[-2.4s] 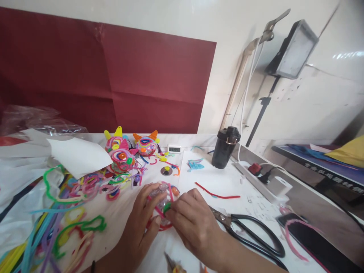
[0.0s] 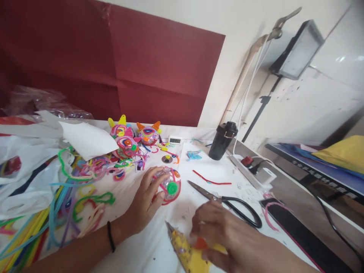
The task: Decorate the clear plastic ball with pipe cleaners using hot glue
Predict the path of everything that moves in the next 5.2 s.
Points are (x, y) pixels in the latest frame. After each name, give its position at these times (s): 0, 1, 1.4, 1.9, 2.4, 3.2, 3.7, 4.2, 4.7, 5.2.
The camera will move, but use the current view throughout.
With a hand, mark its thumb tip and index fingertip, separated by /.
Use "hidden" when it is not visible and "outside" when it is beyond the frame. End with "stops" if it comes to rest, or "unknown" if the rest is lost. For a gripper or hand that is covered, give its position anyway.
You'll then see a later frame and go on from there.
yellow hot glue gun: (192, 256) (199, 249) (210, 204) (196, 185) (189, 180) (186, 178) (186, 179) (189, 181) (192, 184) (194, 186)
left hand: (160, 191)/(171, 177) (159, 192)/(159, 167) stops
right hand: (202, 246)/(192, 243) (221, 271)/(198, 244) (225, 228)/(202, 217) (210, 196)/(192, 197) (201, 186)/(188, 193) (195, 181)/(186, 191) (195, 183)/(189, 193) (200, 187)/(194, 199) (203, 189)/(199, 202) (205, 193)/(200, 204)

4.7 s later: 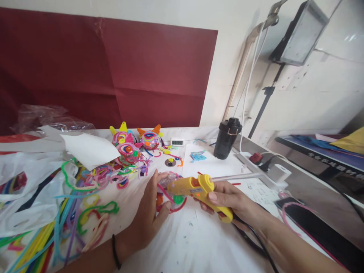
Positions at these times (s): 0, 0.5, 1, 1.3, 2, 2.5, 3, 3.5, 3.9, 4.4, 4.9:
yellow hot glue gun: (195, 189) (198, 191) (200, 192) (203, 193) (220, 246) (206, 255) stops
right hand: (206, 195)/(204, 209) (209, 199)/(206, 210) (212, 201)/(205, 209) (214, 202)/(202, 210) (238, 268)/(217, 240) (201, 218)/(191, 211) (168, 188)/(171, 184) (165, 188)/(169, 179) (165, 189)/(169, 178) (174, 174)/(175, 167) (172, 191)/(175, 178)

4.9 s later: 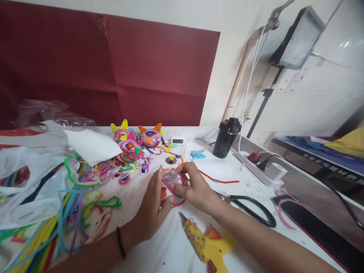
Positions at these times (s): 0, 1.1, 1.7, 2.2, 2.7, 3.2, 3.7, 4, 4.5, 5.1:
left hand: (169, 195)/(164, 169) (169, 195)/(164, 168) (168, 196)/(161, 171) (169, 197)/(160, 171) (169, 197)/(160, 170) (169, 196)/(163, 168) (168, 196)/(163, 168) (168, 195)/(164, 169) (162, 188)/(161, 165) (165, 182)/(157, 158)
right hand: (174, 187)/(178, 174) (184, 194)/(184, 180) (164, 177)/(166, 162) (166, 179)/(166, 163) (166, 174)/(169, 162) (185, 187)/(174, 190) (182, 201)/(173, 196) (184, 201)/(173, 195) (183, 203)/(174, 199) (181, 204)/(175, 199)

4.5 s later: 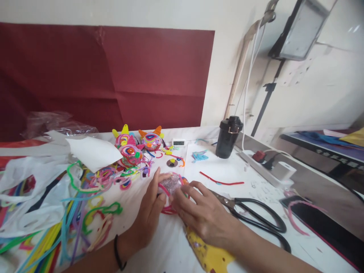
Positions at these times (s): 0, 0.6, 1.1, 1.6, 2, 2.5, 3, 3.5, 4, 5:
left hand: (161, 193)/(160, 169) (164, 186)/(156, 162) (163, 184)/(159, 161) (164, 183)/(166, 164) (165, 183)/(169, 169) (166, 183)/(171, 174) (164, 184)/(171, 183) stops

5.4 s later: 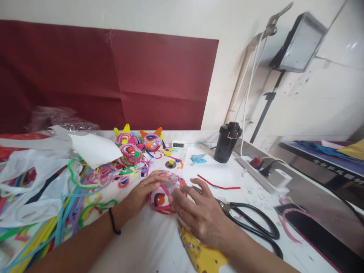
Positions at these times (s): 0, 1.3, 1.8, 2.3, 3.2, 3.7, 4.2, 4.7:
left hand: (161, 184)/(167, 183) (160, 182)/(167, 181) (162, 180)/(169, 178) (161, 179)/(169, 178) (154, 188)/(167, 181) (154, 194)/(167, 181) (161, 204)/(167, 182) (161, 202)/(168, 182)
right hand: (181, 208)/(171, 204) (182, 206)/(171, 200) (187, 200)/(174, 196) (189, 199)/(175, 195) (188, 200)/(174, 195) (189, 199)/(175, 195) (187, 202)/(174, 197) (202, 239)/(191, 243)

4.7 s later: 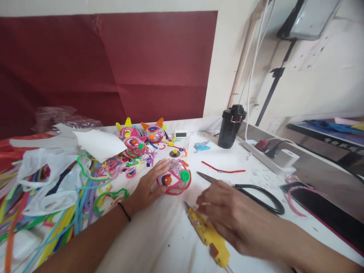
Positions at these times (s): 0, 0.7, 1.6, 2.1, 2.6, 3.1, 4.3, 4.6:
yellow hot glue gun: (210, 234) (209, 237) (213, 235) (203, 217) (202, 214) (202, 213) (203, 217) (204, 220)
right hand: (207, 216)/(197, 220) (225, 248)/(198, 225) (227, 250)/(208, 224) (209, 224)/(199, 210) (207, 217)/(201, 210) (210, 214)/(206, 206) (209, 218)/(208, 210) (211, 222)/(210, 213)

